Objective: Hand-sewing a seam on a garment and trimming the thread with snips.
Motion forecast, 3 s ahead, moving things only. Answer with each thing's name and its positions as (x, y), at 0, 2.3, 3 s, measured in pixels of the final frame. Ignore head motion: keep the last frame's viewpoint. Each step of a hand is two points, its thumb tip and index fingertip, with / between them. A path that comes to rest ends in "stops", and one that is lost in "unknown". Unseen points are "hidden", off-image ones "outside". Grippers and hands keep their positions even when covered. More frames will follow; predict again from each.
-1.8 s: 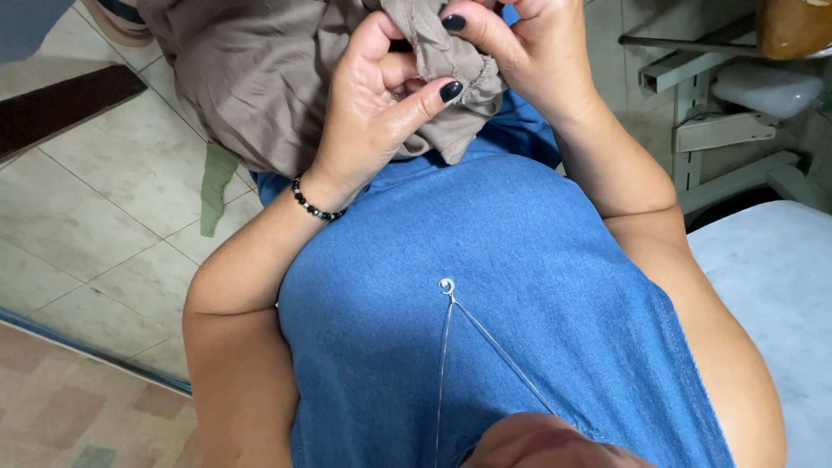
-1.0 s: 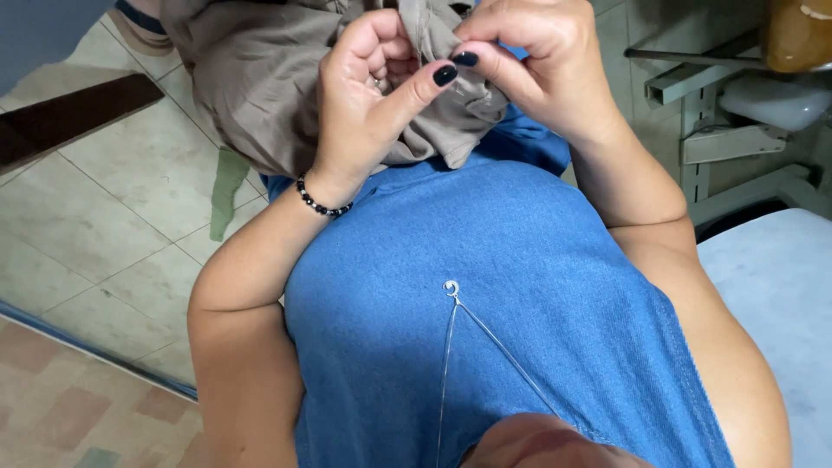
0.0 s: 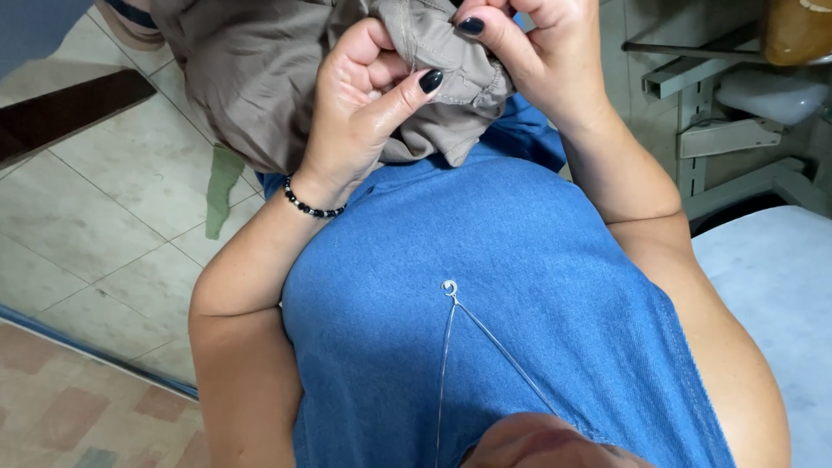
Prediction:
taupe fabric garment: (289, 75) (277, 77) (269, 64)
left hand: (437, 77)/(420, 48) (411, 53)/outside (413, 54)/outside
right hand: (464, 9)/(464, 25) outside (449, 27)/(437, 1)

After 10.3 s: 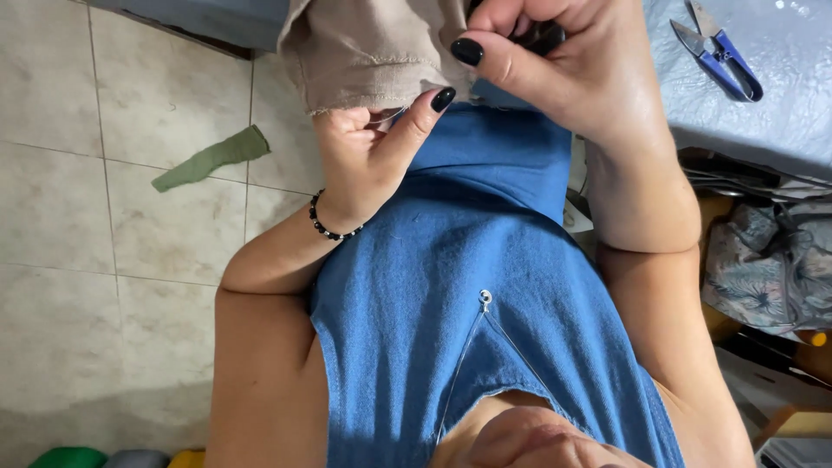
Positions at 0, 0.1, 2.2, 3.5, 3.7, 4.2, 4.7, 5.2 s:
taupe fabric garment: (387, 45) (386, 42) (408, 53) outside outside (447, 10) stops
left hand: (439, 98)/(435, 91) (438, 98)/(434, 87) (444, 100)/(426, 122) outside outside outside (415, 5)/outside (416, 8)/(375, 18)
right hand: (464, 39)/(481, 56) (466, 29)/(489, 57) (626, 98)/(628, 100) outside outside outside outside outside

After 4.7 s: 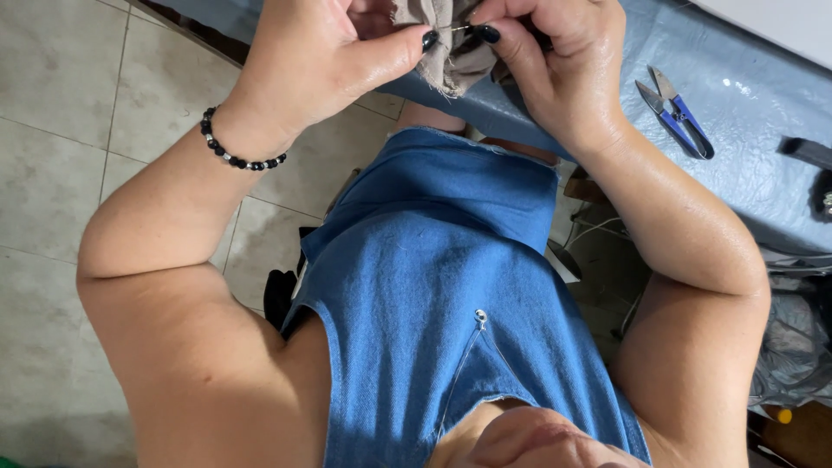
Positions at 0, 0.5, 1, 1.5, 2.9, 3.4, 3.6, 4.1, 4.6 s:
thin metal needle tool: (460, 27) (464, 30) (464, 34) (464, 34) (461, 29) (464, 36) stops
left hand: (423, 38)/(411, 17) (424, 42)/(388, 44) (429, 42)/(394, 45) (431, 42)/(397, 43) (435, 47)/(424, 28) (431, 47)/(420, 28) (431, 45)/(422, 25) (430, 48)/(415, 36) (433, 48)/(411, 40)

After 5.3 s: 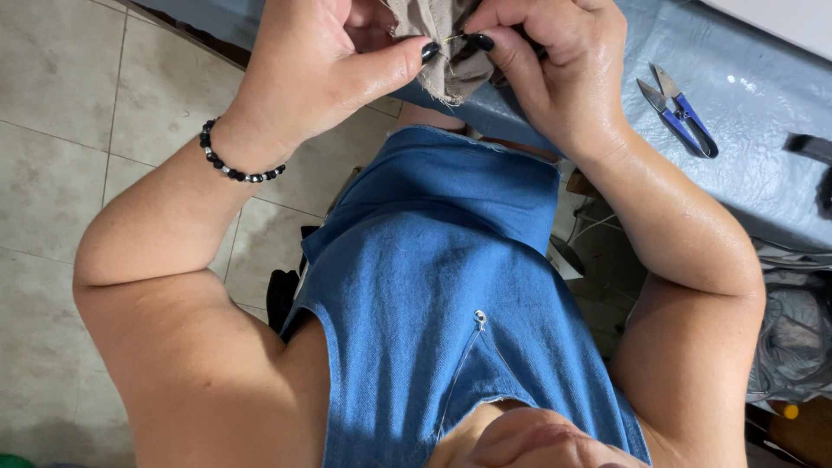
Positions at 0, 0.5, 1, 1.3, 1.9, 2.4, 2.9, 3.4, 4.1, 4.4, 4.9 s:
taupe fabric garment: (446, 49) (447, 50) (447, 49) (448, 50) (448, 50) (448, 51) (450, 51) (452, 47) (404, 47) (396, 53) (390, 66)
thin metal needle tool: (456, 36) (456, 40) (458, 36) (459, 38) (459, 38) (458, 39) (455, 37) (482, 21) hidden hidden hidden
left hand: (425, 48)/(417, 26) (427, 48)/(416, 29) (427, 48)/(414, 29) (427, 48)/(415, 34) (426, 47)/(416, 30) (426, 50)/(410, 37) (429, 48)/(415, 33) (432, 55)/(413, 33) (424, 82)/(424, 82) (428, 101)/(425, 102) (434, 113)/(438, 83)
right hand: (484, 21)/(473, 31) (482, 23)/(471, 32) (483, 20)/(473, 31) (482, 21)/(471, 33) (484, 19)/(472, 32) (480, 21)/(469, 33) (482, 21)/(475, 36) (512, 7)/(503, 12) (453, 38)/(463, 60) (459, 41)/(466, 55) (461, 60)/(462, 70)

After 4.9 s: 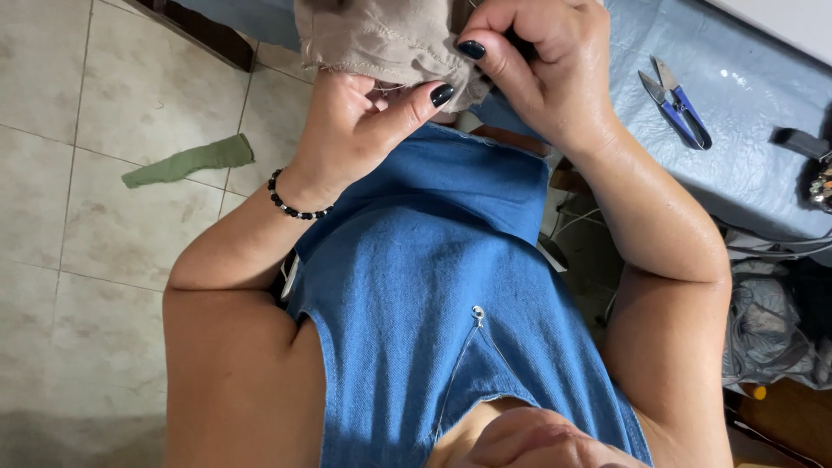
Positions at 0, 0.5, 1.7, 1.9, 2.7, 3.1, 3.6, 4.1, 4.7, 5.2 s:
taupe fabric garment: (397, 42) (416, 49) (419, 47) (417, 47) (403, 49) (425, 58) (414, 63) (414, 60) (435, 44) (432, 41)
thin metal needle tool: hidden (504, 41) (485, 86) (489, 87) (467, 24) (530, 69) (488, 122) (479, 87) (496, 88) (492, 85)
left hand: (442, 92)/(444, 62) (440, 107)/(441, 89) (443, 103)/(438, 81) (440, 103)/(433, 79) (440, 115)/(437, 96) (438, 126)/(439, 113) (416, 113)/(401, 61) (397, 111)/(371, 40) (431, 104)/(405, 107) (432, 92)/(417, 44)
right hand: (474, 34)/(469, 48) (469, 122)/(487, 74) (472, 104)/(473, 98) (473, 104)/(475, 99) (456, 54)/(461, 63) (578, 75)/(562, 83) (507, 133)/(489, 140) (474, 103)/(476, 94) (486, 103)/(492, 104) (484, 97)/(488, 101)

